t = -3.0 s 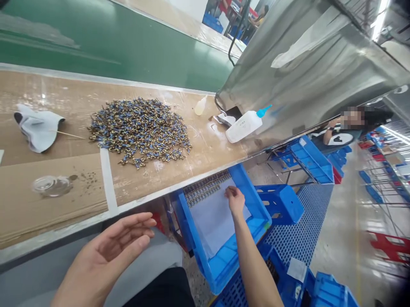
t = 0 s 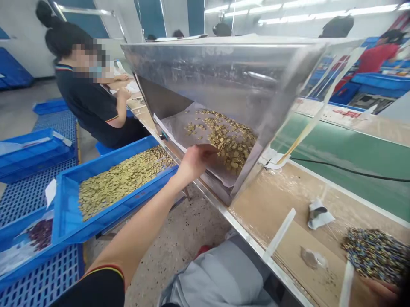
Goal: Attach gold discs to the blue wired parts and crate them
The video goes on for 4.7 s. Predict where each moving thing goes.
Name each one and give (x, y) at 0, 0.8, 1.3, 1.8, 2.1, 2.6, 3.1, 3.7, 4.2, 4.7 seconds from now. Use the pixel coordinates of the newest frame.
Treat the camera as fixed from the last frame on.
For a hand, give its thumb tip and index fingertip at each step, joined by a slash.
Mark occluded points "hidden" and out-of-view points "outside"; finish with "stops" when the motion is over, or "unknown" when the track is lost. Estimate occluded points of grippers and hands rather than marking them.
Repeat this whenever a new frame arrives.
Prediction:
gold disc: hidden hidden (307, 270) (302, 261) (300, 258) (300, 258) (300, 259) (301, 259) (317, 277) (325, 286)
blue and gold wired part: hidden outside outside (345, 267) (329, 256) (327, 257) (330, 253) (332, 251) (330, 285) (334, 293)

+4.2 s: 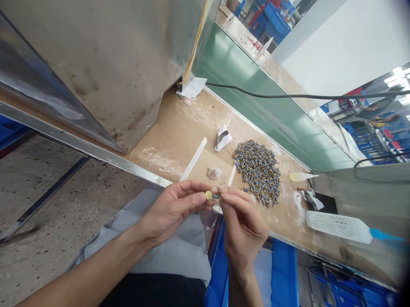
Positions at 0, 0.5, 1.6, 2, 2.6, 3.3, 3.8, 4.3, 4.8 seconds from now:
gold disc: (208, 195) (212, 199) (215, 202) (215, 202) (228, 215) hidden hidden hidden hidden
blue and gold wired part: (216, 196) (218, 200) (215, 206) (214, 207) (228, 222) hidden hidden hidden hidden
left hand: (211, 195)/(212, 189) (215, 199)/(216, 192) (216, 203)/(221, 199) (211, 204)/(217, 192) (226, 215)/(229, 203) (242, 230)/(230, 212) (239, 243)/(228, 228) (236, 239)/(225, 229) (235, 237)/(226, 230)
right hand: (223, 200)/(221, 199) (225, 202)/(223, 201) (215, 218)/(216, 216) (215, 219)/(216, 217) (232, 218)/(233, 215) (253, 240)/(249, 236) (273, 251)/(271, 253) (264, 247)/(265, 247) (285, 255)/(278, 258)

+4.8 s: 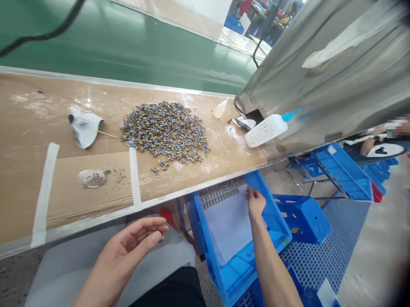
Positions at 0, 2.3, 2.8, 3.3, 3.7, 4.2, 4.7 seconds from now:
gold disc: hidden hidden hidden outside outside (12, 241) (35, 227)
blue and gold wired part: hidden hidden hidden hidden hidden (132, 187) (72, 186)
right hand: (252, 184)/(250, 190) (148, 192)/(145, 188) (148, 188)/(142, 187) (146, 189)/(142, 189) (147, 188)/(142, 187) (142, 186)/(132, 188) (87, 182)/(70, 187)

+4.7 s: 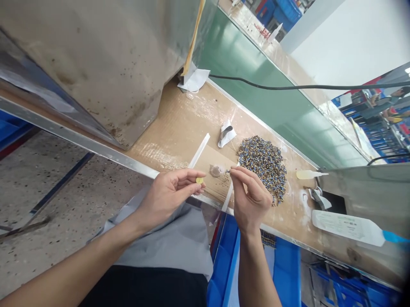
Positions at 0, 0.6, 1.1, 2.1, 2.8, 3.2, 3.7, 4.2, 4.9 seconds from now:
gold disc: (200, 180) (198, 178) (199, 179) (198, 179) (209, 194) (209, 195) (209, 197) (209, 196) (209, 202)
blue and gold wired part: (227, 171) (223, 170) (228, 169) (230, 166) (216, 196) (215, 196) (214, 198) (211, 201) (209, 206)
left hand: (204, 184)/(207, 175) (202, 182)/(208, 173) (201, 182)/(208, 174) (202, 182)/(208, 175) (212, 199)/(223, 187) (210, 200)/(223, 187) (208, 200)/(221, 190) (205, 201)/(217, 189) (202, 201)/(215, 196)
right hand: (236, 175)/(230, 172) (232, 172)/(225, 168) (236, 170)/(230, 168) (239, 169)/(234, 166) (223, 198)/(222, 195) (222, 199)/(221, 196) (221, 203)/(218, 201) (218, 211)/(213, 209) (216, 217)/(217, 210)

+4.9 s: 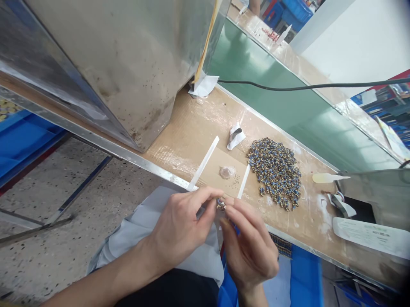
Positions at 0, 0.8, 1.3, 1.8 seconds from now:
gold disc: (220, 201) (246, 225) (269, 257) hidden
blue and gold wired part: (220, 206) (246, 233) (266, 258) hidden
left hand: (214, 200)/(226, 196) (239, 225)/(245, 232) (271, 256)/(260, 249) (255, 251)/(244, 246)
right hand: (227, 217)/(229, 209) (249, 228)/(249, 227) (273, 256)/(270, 251) (286, 256)/(286, 259)

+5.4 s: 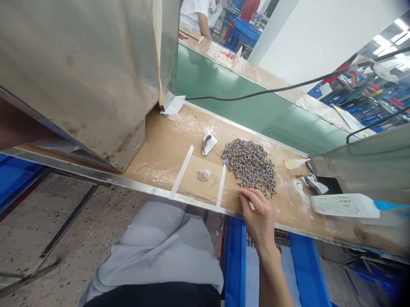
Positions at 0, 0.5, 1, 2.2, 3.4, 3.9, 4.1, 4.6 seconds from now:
gold disc: hidden hidden hidden (186, 187) (186, 187) (192, 193) (191, 193) (188, 194)
blue and gold wired part: hidden hidden (229, 186) (205, 172) (212, 167) (203, 191) (207, 192) (209, 193)
right hand: (244, 195)/(237, 192) (244, 196)/(238, 193) (235, 187)/(232, 184) (213, 172)/(206, 172) (219, 169)/(215, 167) (210, 193)/(207, 190) (213, 192)/(212, 190) (214, 192)/(214, 189)

